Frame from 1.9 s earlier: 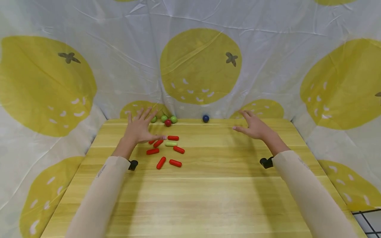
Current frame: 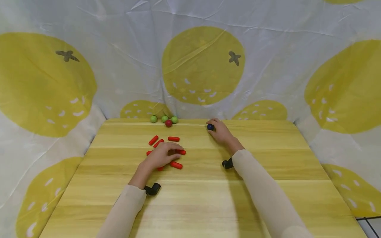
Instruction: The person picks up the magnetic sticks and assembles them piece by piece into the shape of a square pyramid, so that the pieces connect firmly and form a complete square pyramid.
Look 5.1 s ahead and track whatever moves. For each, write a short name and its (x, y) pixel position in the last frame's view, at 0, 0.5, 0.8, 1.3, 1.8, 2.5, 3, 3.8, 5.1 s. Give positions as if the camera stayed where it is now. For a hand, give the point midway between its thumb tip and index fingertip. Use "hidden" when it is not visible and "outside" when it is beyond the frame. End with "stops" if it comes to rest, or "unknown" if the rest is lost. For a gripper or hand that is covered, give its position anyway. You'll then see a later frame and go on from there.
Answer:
blue magnetic ball: (210, 127) (215, 135) (217, 139) (214, 146) (211, 149) (213, 150) stops
red magnetic stick: (181, 152) (181, 151) (184, 150) (193, 149) (202, 150) stops
green magnetic ball: (154, 119) (154, 119) (154, 119) (154, 119) (154, 119) (154, 119) (154, 119) (154, 119) (176, 140)
left hand: (178, 154) (178, 153) (180, 152) (189, 150) (197, 151) (198, 151) (186, 142) (152, 121) (174, 141)
right hand: (203, 127) (209, 135) (211, 139) (208, 147) (205, 150) stops

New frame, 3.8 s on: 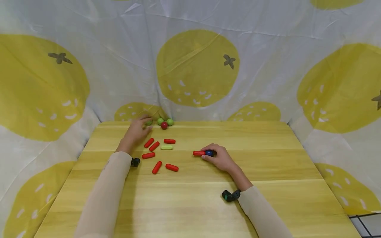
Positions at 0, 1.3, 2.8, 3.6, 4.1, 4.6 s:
blue magnetic ball: (210, 153) (210, 153) hidden (216, 173) (213, 177) (212, 178)
red magnetic stick: (199, 153) (200, 153) (200, 158) (210, 166) (210, 169) (210, 170)
green magnetic ball: (149, 122) (171, 143) (192, 155) (203, 156) (205, 158) (206, 159)
left hand: (147, 123) (169, 144) (190, 155) (192, 153) (167, 147) (163, 150)

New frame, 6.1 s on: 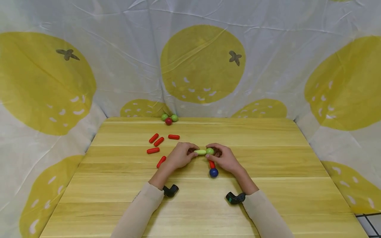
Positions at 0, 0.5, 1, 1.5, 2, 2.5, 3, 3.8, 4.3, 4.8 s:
blue magnetic ball: (214, 173) (214, 173) (214, 173) (214, 174) (214, 174) (214, 173) (214, 174) (209, 183) (206, 181) (202, 179)
red magnetic stick: (212, 164) (213, 165) (213, 165) (213, 165) (213, 164) (213, 164) (213, 164) (213, 173) stops
green magnetic ball: (210, 152) (211, 152) (211, 153) (211, 153) (211, 152) (211, 152) (211, 152) hidden hidden (219, 168)
light green magnetic stick: (200, 152) (201, 153) (201, 153) (201, 153) (201, 152) (201, 152) (201, 152) (206, 157) (208, 156) (212, 157)
red magnetic ball: (168, 121) (168, 121) (168, 121) (168, 122) (168, 126) (184, 144) (190, 151) (198, 152) (202, 150) (208, 150)
left hand: (195, 152) (190, 147) (167, 122) (165, 123) (167, 126) (181, 145) (188, 153) (195, 153) (181, 146) (152, 138)

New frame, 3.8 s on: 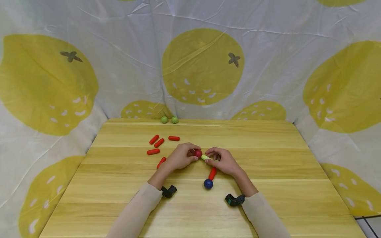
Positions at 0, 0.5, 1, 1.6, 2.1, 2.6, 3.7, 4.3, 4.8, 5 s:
blue magnetic ball: (208, 184) (205, 182) (201, 180) (200, 181) (194, 179) stops
red magnetic stick: (213, 174) (212, 173) (210, 174) (210, 176) (205, 177) stops
green magnetic ball: hidden hidden (219, 169) (218, 171) (217, 174) (215, 174) stops
light green magnetic stick: (206, 158) (208, 157) (212, 158) (214, 163) (214, 165) stops
red magnetic ball: (198, 153) (202, 151) (208, 151) (209, 153) (212, 153) stops
red magnetic stick: (154, 139) (154, 139) (154, 139) (154, 139) (168, 139) (190, 149) (201, 155) stops
left hand: (195, 154) (182, 147) (152, 139) (150, 140) (163, 141) (186, 150) (196, 155) (192, 152) (166, 125) (163, 122)

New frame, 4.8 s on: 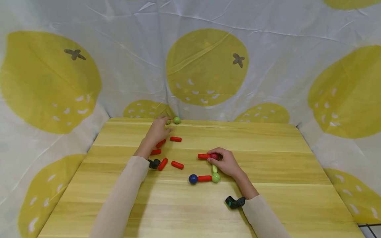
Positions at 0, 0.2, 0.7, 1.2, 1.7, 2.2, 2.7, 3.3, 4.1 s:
green magnetic ball: (168, 121) (168, 121) (163, 124) (164, 131) (183, 147) (193, 154) stops
left hand: (168, 125) (165, 122) (162, 125) (162, 131) (180, 149) (190, 155) (191, 157) (191, 157) (158, 140)
right hand: (204, 158) (204, 158) (204, 158) (204, 157) (205, 155) (204, 155) (203, 157) (204, 167) (205, 166)

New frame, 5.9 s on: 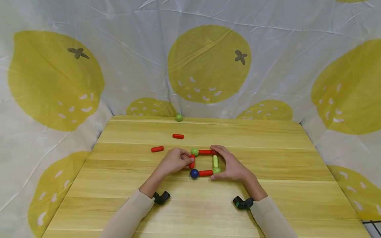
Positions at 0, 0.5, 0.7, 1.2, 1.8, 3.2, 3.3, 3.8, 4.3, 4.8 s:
red magnetic stick: hidden hidden hidden hidden hidden (180, 161) (180, 160) (185, 154) (194, 162) (196, 163)
left hand: (189, 160) (190, 159) (190, 159) (190, 161) (190, 160) (178, 163) (179, 163) (183, 158) (191, 164) (192, 164)
right hand: (207, 162) (207, 162) (206, 163) (197, 177) (199, 170) unknown

